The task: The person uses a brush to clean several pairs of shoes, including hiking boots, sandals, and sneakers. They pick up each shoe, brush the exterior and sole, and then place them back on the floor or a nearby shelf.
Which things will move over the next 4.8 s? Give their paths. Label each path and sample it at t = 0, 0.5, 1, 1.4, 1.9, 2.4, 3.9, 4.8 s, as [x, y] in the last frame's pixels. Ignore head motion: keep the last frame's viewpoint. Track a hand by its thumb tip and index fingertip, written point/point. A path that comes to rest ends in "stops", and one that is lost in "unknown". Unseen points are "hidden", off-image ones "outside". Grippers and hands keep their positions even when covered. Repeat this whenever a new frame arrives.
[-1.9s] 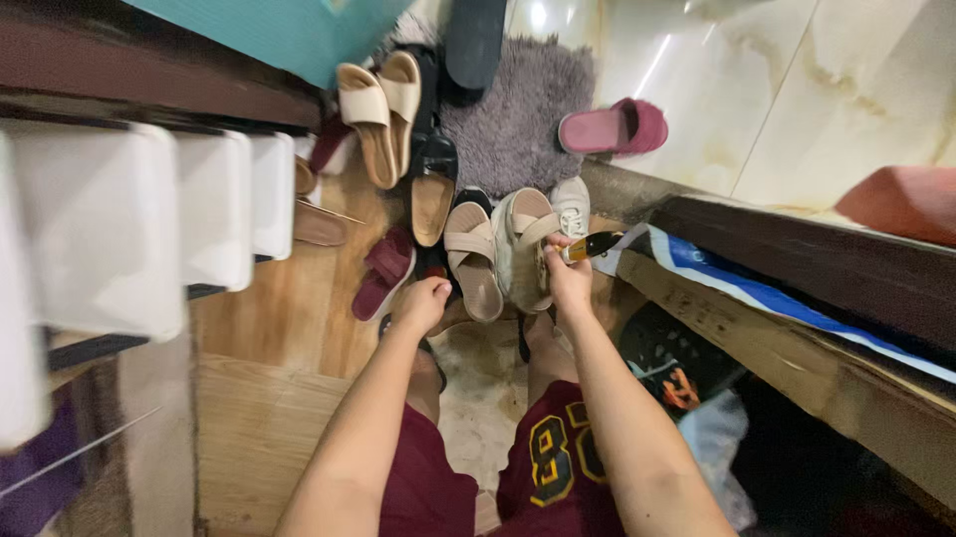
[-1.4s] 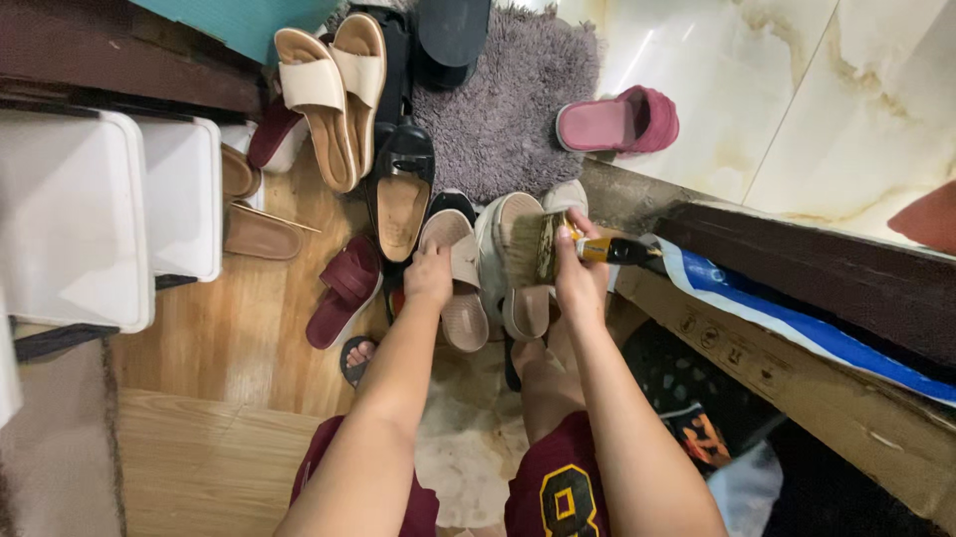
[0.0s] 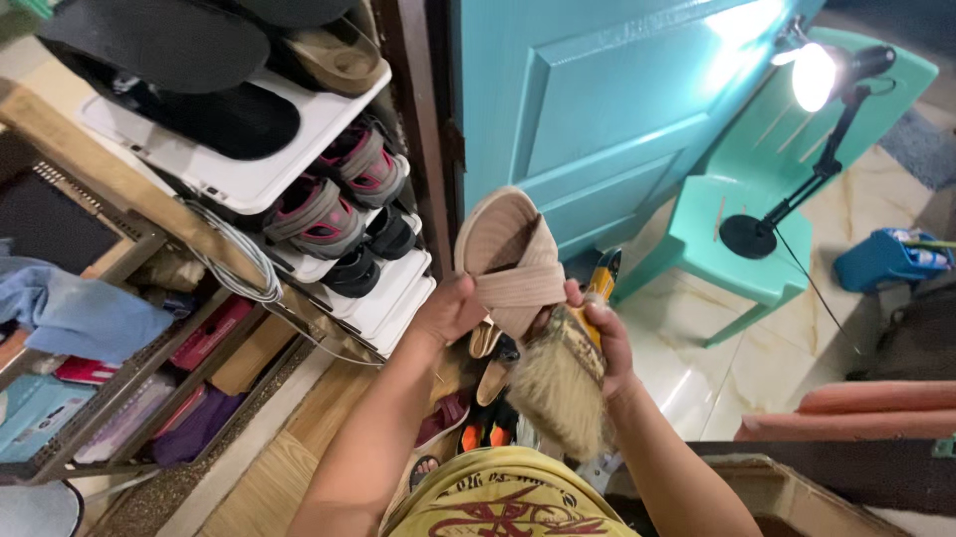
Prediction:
wide paintbrush with yellow and black handle: [583, 340] [628, 279] [593, 208] [628, 236] [590, 280] [648, 286] [683, 328] [564, 379]
beige cross-strap sandal: [512, 276] [485, 303] [469, 313] [459, 322] [453, 334] [445, 349] [451, 316] [443, 319]
left hand: [464, 280]/[510, 258] [461, 301]/[462, 252] [431, 333]/[457, 273] [400, 335]/[442, 284] [374, 320]/[438, 287] [354, 319]/[433, 280] [419, 355]/[444, 259] [387, 344]/[424, 283]
right hand: [589, 308]/[578, 293] [612, 278]/[618, 244] [577, 212]/[586, 196] [597, 228]/[624, 212] [558, 280]/[559, 274] [618, 264]/[643, 249] [654, 326]/[686, 318] [577, 376]/[578, 362]

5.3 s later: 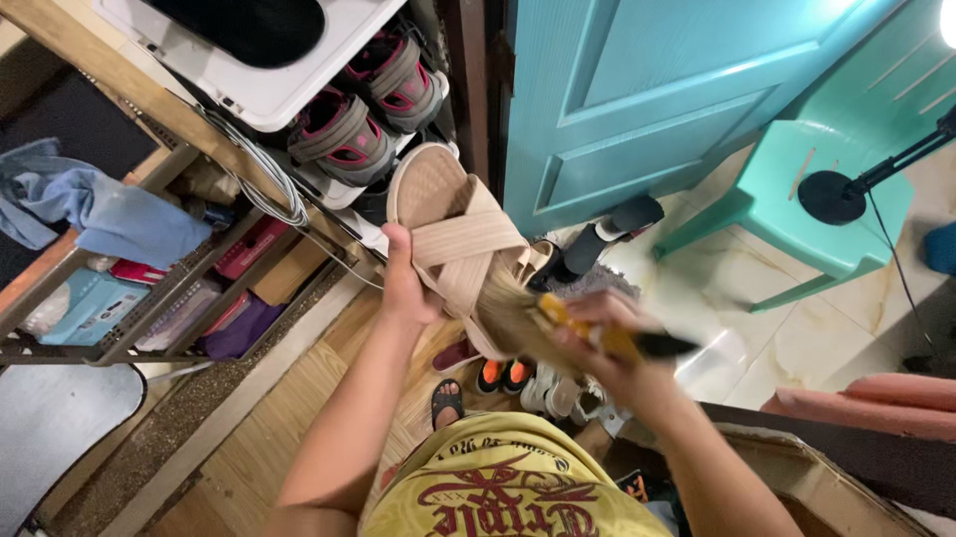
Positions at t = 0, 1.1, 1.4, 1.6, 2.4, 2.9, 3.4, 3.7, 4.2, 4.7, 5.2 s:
wide paintbrush with yellow and black handle: [565, 319] [596, 303] [688, 315] [612, 290] [551, 330] [572, 338] [600, 344] [569, 339] [695, 264] [661, 259] [668, 295]
beige cross-strap sandal: [462, 248] [464, 239] [466, 245] [474, 252] [454, 227] [470, 224] [486, 231] [505, 212] [508, 225] [489, 218] [506, 215]
left hand: [380, 231]/[442, 213] [379, 224]/[449, 197] [408, 258]/[448, 192] [434, 282]/[463, 192] [408, 186]/[413, 173] [433, 180]/[426, 169] [397, 194]/[481, 168] [458, 236]/[455, 178] [484, 237]/[480, 203] [474, 227]/[467, 199] [480, 231]/[463, 190]
right hand: [573, 347]/[589, 326] [590, 315]/[604, 297] [632, 319]/[651, 295] [594, 298]/[619, 278] [551, 358]/[559, 340] [565, 352]/[570, 334] [580, 348]/[562, 326] [535, 345]/[514, 316] [692, 264]/[707, 253] [667, 267]/[684, 260] [667, 301]/[695, 292]

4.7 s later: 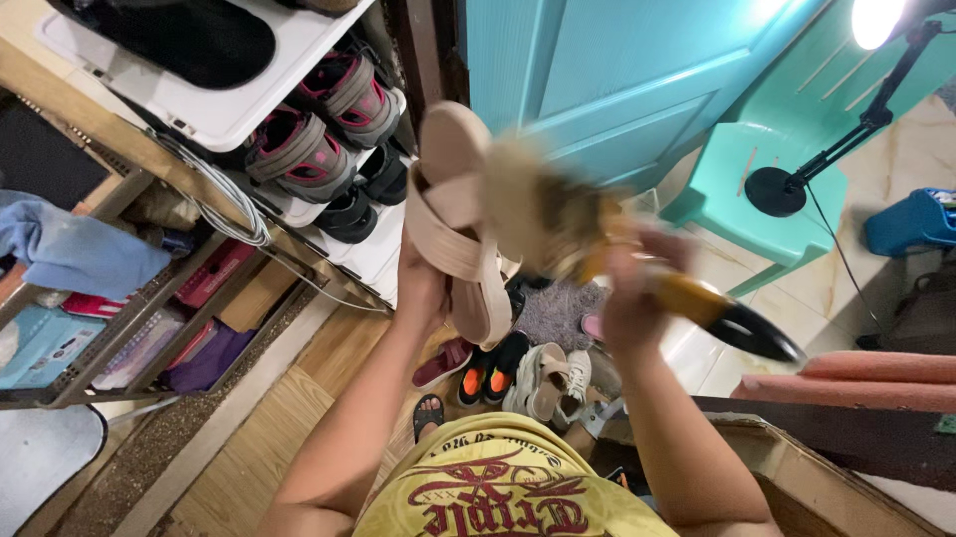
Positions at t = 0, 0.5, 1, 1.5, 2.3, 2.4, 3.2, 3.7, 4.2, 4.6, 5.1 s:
wide paintbrush with yellow and black handle: [620, 251] [628, 283] [618, 300] [571, 306] [801, 315] [864, 324] [691, 311] [542, 292] [647, 264] [724, 268] [779, 288]
beige cross-strap sandal: [456, 224] [471, 218] [484, 225] [490, 248] [501, 244] [506, 243] [504, 240] [510, 241] [486, 273] [484, 269] [508, 253]
left hand: [442, 234]/[433, 207] [447, 235]/[427, 197] [441, 244]/[409, 199] [451, 260]/[415, 223] [455, 261]/[430, 209] [462, 261]/[437, 204] [450, 274]/[449, 226] [462, 278]/[457, 235] [453, 301]/[453, 250] [443, 287]/[441, 244] [470, 262]/[462, 221]
right hand: [626, 257]/[640, 250] [627, 289]/[652, 278] [582, 274]/[586, 253] [549, 270]/[549, 254] [838, 299]/[835, 246] [833, 344]/[855, 272] [661, 295]/[690, 289] [551, 291]/[571, 273] [630, 250]/[646, 241] [698, 254]/[719, 248] [787, 278]/[800, 275]

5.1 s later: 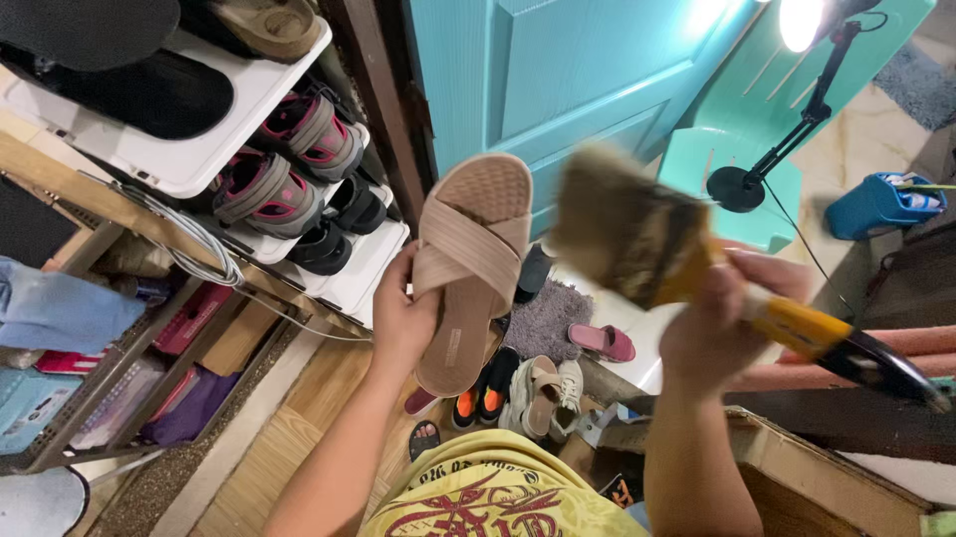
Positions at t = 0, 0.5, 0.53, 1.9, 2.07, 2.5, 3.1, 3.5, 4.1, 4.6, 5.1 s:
wide paintbrush with yellow and black handle: [714, 276] [640, 240] [646, 234] [521, 246] [550, 257] [538, 281] [489, 329] [384, 241] [311, 167] [301, 153] [313, 159]
beige cross-strap sandal: [471, 268] [464, 281] [465, 282] [424, 311] [418, 309] [384, 269] [327, 214] [239, 165] [173, 103] [200, 112] [197, 125]
black plastic shoe stacker: [105, 54] [105, 54] [105, 54] [105, 54] [105, 54] [105, 54] [105, 54] [105, 54] [105, 54] outside [112, 20]
left hand: [434, 281]/[423, 241] [430, 296]/[417, 251] [430, 298]/[417, 253] [388, 334]/[373, 291] [379, 333]/[370, 289] [355, 282]/[367, 266] [299, 234]/[305, 218] [233, 170]/[221, 173] [182, 130]/[40, 66] [104, 31]/[100, 1] [112, 80]/[102, 41]
right hand: [718, 265]/[732, 263] [628, 239]/[644, 232] [632, 234]/[647, 228] [486, 244]/[491, 225] [596, 217]/[582, 193] [586, 229]/[564, 234] [459, 356]/[456, 299] [352, 275]/[362, 206] [282, 203]/[286, 136] [259, 198]/[275, 111] [260, 198]/[272, 125]

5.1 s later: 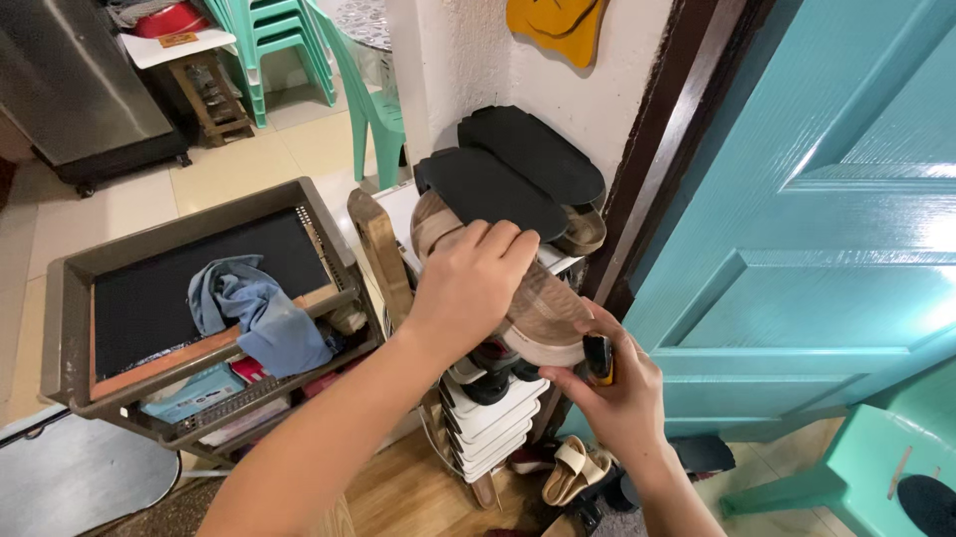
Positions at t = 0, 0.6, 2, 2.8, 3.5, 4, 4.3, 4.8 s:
wide paintbrush with yellow and black handle: [600, 359] [555, 302] outside outside outside outside outside outside
beige cross-strap sandal: [526, 295] [505, 265] hidden hidden hidden hidden [441, 256] [441, 256]
beige cross-strap sandal: outside outside outside outside outside outside outside [685, 504]
black plastic shoe stacker: [490, 194] [455, 182] hidden hidden hidden hidden hidden [459, 267]
left hand: [509, 261]/[521, 239] [485, 264]/[497, 235] outside outside outside outside outside [634, 500]/[679, 500]
right hand: [541, 366]/[580, 319] [505, 319]/[551, 262] outside outside outside outside outside outside

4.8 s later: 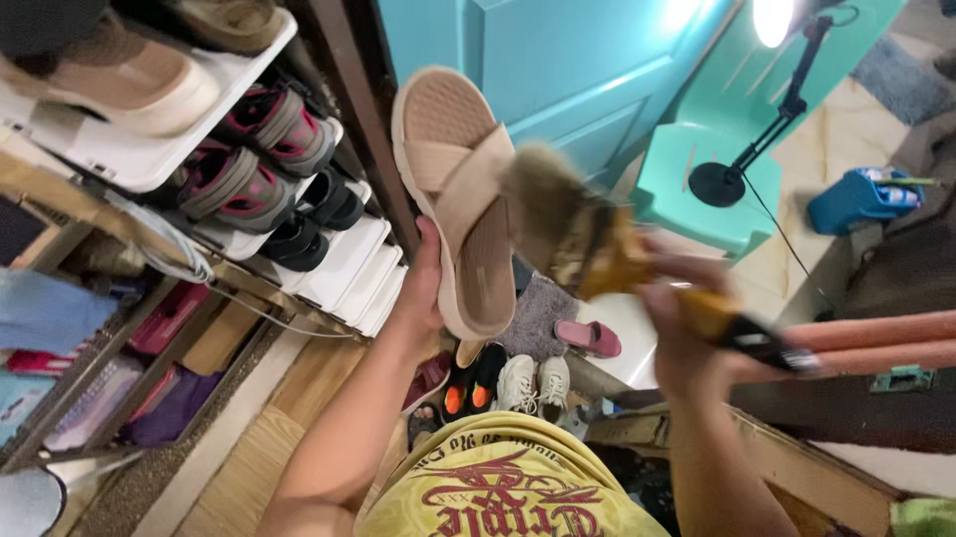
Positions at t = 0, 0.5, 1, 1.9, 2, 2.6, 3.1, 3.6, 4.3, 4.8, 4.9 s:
wide paintbrush with yellow and black handle: [635, 265] [514, 264] [522, 247] [508, 257] [522, 261] [525, 277] [444, 334] [491, 344] [459, 353] [519, 351] [551, 350]
beige cross-strap sandal: [459, 198] [397, 151] [362, 151] [359, 182] [355, 189] [353, 188] [376, 189] [359, 186] [350, 163] [369, 208] [363, 206]
left hand: [420, 222]/[478, 212] [346, 193]/[419, 172] [314, 184]/[382, 163] [317, 219]/[383, 188] [308, 219]/[379, 192] [298, 219]/[374, 196] [315, 220]/[391, 210] [307, 215]/[377, 200] [338, 208]/[337, 177] [321, 217]/[386, 204] [313, 208]/[383, 196]
right hand: [622, 276]/[651, 255] [538, 281]/[532, 277] [518, 265]/[527, 247] [523, 248]/[528, 240] [524, 253]/[521, 244] [500, 289]/[508, 275] [459, 359]/[443, 341] [482, 380]/[441, 349] [472, 367]/[464, 351] [513, 379]/[495, 359] [538, 356]/[533, 339]

